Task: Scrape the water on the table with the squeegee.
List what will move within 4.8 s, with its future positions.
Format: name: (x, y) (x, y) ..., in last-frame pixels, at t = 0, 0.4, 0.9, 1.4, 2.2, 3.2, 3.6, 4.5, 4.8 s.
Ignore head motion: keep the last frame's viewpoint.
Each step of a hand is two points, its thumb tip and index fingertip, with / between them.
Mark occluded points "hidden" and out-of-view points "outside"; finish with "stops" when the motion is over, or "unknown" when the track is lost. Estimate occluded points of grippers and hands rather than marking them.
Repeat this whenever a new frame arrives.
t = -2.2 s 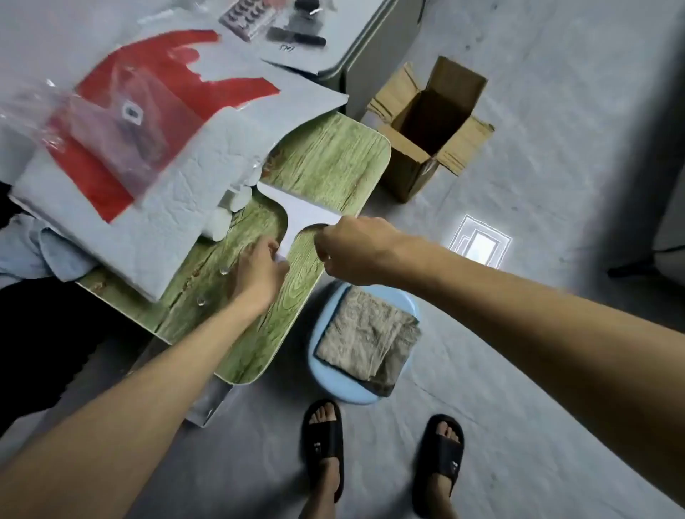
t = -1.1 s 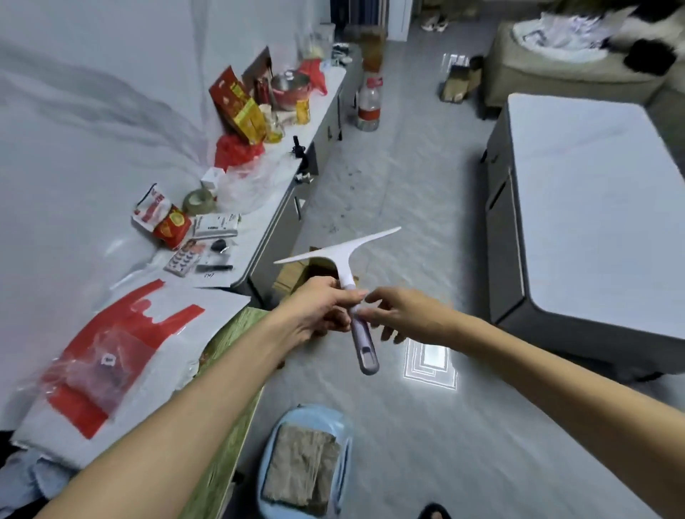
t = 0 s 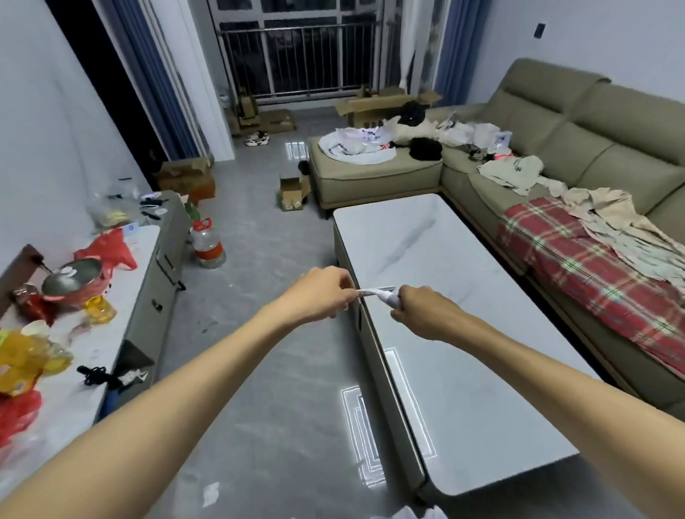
white squeegee: (383, 294) (377, 210) (370, 167) (388, 158) (431, 181) (433, 185) (426, 189) (428, 201) (444, 197)
left hand: (358, 290)/(354, 298) (356, 200)/(356, 204) (355, 152)/(355, 156) (375, 145)/(374, 148) (389, 192)/(391, 192) (392, 199)/(394, 202) stops
right hand: (396, 307)/(399, 310) (390, 218)/(395, 222) (387, 174)/(388, 179) (397, 167)/(394, 171) (427, 185)/(433, 185) (429, 190)/(433, 189) (422, 195)/(425, 193) (423, 205)/(428, 204) (439, 201)/(443, 203)

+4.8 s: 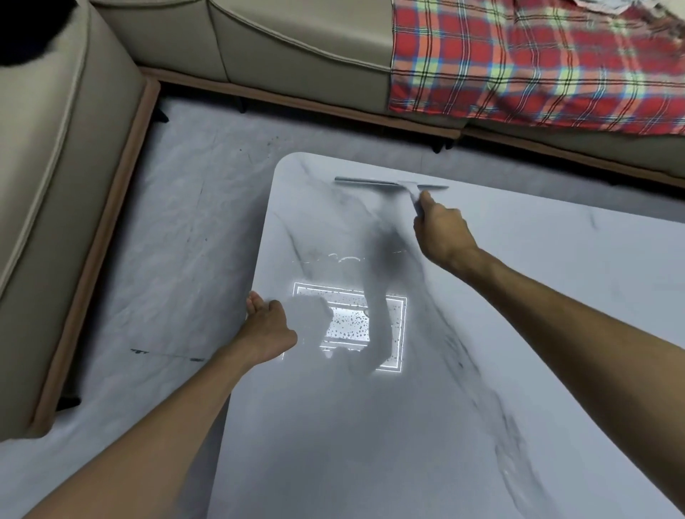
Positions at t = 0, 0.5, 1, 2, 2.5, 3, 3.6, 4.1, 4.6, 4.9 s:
white squeegee: (408, 188) (357, 199) (334, 273) (374, 292) (371, 282) (285, 314) (381, 346) (315, 396) (251, 472) (334, 473)
left hand: (282, 333)/(275, 319) (252, 324)/(247, 324) (240, 326)/(240, 334) (274, 342)/(267, 320) (263, 334)/(279, 338) (235, 326)/(237, 314) (252, 368)/(248, 338) (218, 389)/(229, 388) (195, 453)/(199, 417) (214, 502)/(218, 474)
right hand: (424, 220)/(422, 207) (378, 229)/(369, 206) (385, 307)/(360, 276) (428, 306)/(401, 282) (427, 296)/(406, 278) (328, 319)/(302, 303) (439, 358)/(411, 333) (377, 400)/(347, 384) (304, 469)/(272, 455) (391, 465)/(360, 447)

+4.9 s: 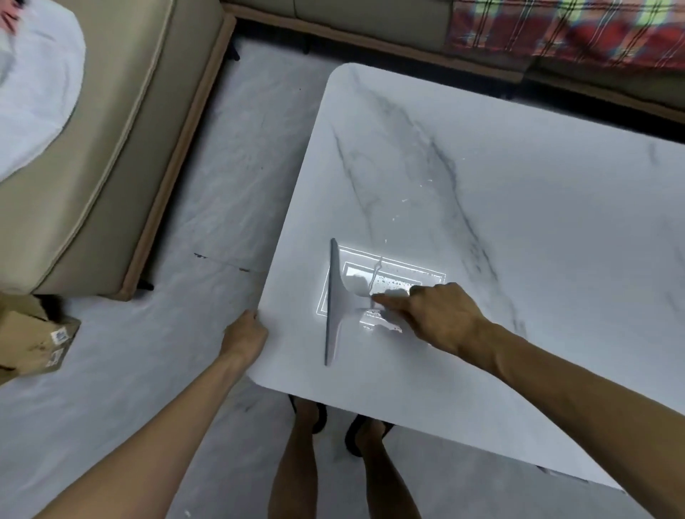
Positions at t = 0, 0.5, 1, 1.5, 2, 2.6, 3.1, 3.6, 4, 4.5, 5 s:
white squeegee: (350, 303) (250, 363) (323, 338) (335, 348) (381, 350) (432, 354) (332, 339) (417, 302) (467, 282) (350, 244) (479, 220)
left hand: (254, 325)/(258, 313) (220, 352)/(220, 337) (217, 331)/(232, 346) (261, 349)/(257, 318) (286, 351)/(289, 330) (293, 354)/(293, 331) (281, 318)/(279, 317) (319, 319)/(314, 304) (339, 296)/(331, 279) (310, 250)/(308, 237) (354, 236)/(356, 225)
right hand: (398, 302)/(374, 289) (299, 356)/(263, 347) (365, 337)/(338, 326) (404, 350)/(361, 336) (434, 354)/(402, 337) (498, 366)/(464, 347) (386, 337)/(351, 325) (475, 316)/(450, 296) (514, 295)/(489, 275) (410, 248)/(375, 233) (540, 232)/(512, 214)

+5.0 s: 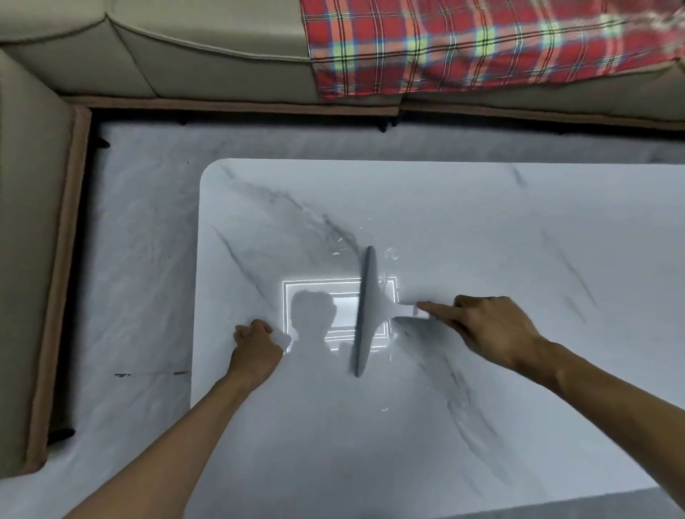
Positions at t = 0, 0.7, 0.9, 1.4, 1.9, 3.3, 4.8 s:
white squeegee: (385, 310) (388, 254) (425, 262) (326, 225) (409, 188) (452, 197) (480, 311)
left hand: (271, 350)/(271, 334) (293, 324)/(285, 309) (290, 327)/(281, 320) (293, 306)/(284, 303) (325, 305)/(322, 295) (326, 311)/(323, 300) (313, 396)/(312, 369)
right hand: (442, 311)/(412, 298) (438, 265)/(417, 247) (473, 273)/(452, 259) (377, 227)/(353, 215) (451, 199)/(436, 190) (476, 211)/(476, 227) (524, 327)/(507, 312)

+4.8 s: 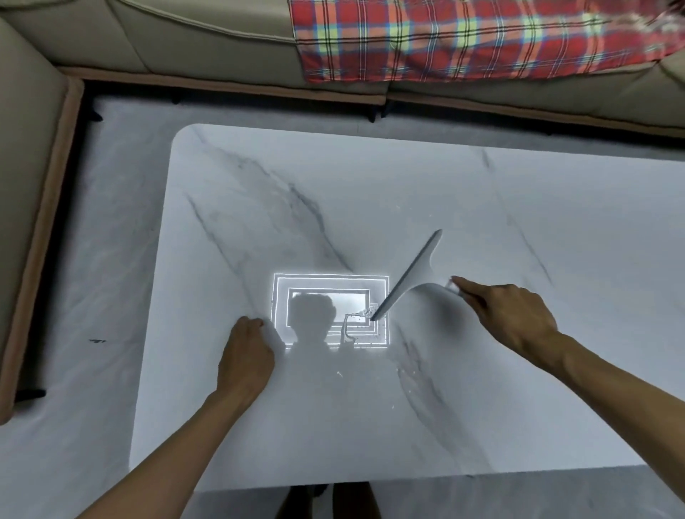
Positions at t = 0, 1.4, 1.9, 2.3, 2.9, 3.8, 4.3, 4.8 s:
white squeegee: (424, 274) (273, 380) (382, 283) (388, 334) (374, 369) (380, 442) (382, 460) (468, 412)
left hand: (258, 349)/(262, 326) (230, 412)/(229, 406) (256, 404)/(254, 387) (247, 401)/(247, 393) (264, 449)/(268, 435) (283, 469)/(287, 454) (315, 460)/(315, 452) (355, 457)/(354, 446)
right hand: (461, 289)/(451, 277) (302, 362)/(284, 354) (427, 288)/(413, 279) (434, 342)/(420, 321) (421, 374)/(404, 356) (437, 434)/(409, 423) (428, 449)/(402, 437) (515, 405)/(490, 391)

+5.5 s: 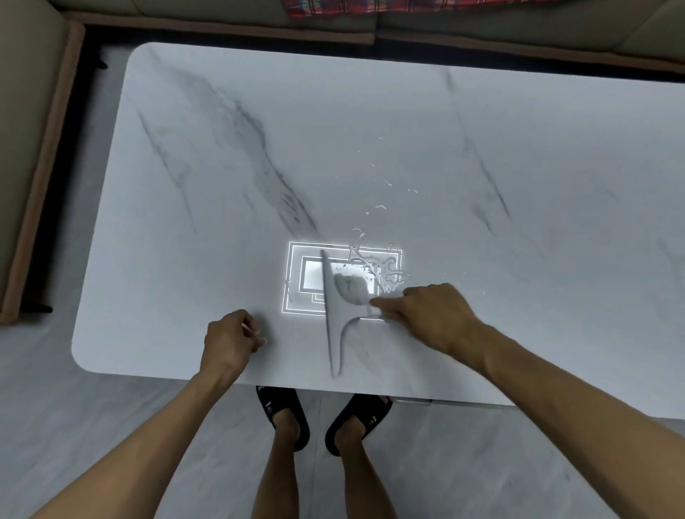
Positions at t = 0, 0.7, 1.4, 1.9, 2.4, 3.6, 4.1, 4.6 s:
white squeegee: (347, 311) (296, 267) (261, 223) (256, 202) (313, 178) (439, 98) (360, 67) (437, 64)
left hand: (248, 340)/(254, 335) (205, 290)/(213, 300) (168, 272)/(174, 258) (187, 234)/(187, 219) (218, 235)/(214, 218) (320, 160)/(325, 161) (316, 157)/(311, 168) (330, 172)/(324, 172)
right hand: (387, 308)/(366, 298) (329, 263)/(317, 256) (302, 208)/(284, 206) (285, 196)/(275, 190) (353, 178)/(340, 173) (488, 100)/(473, 98) (409, 89)/(390, 74) (476, 76)/(465, 66)

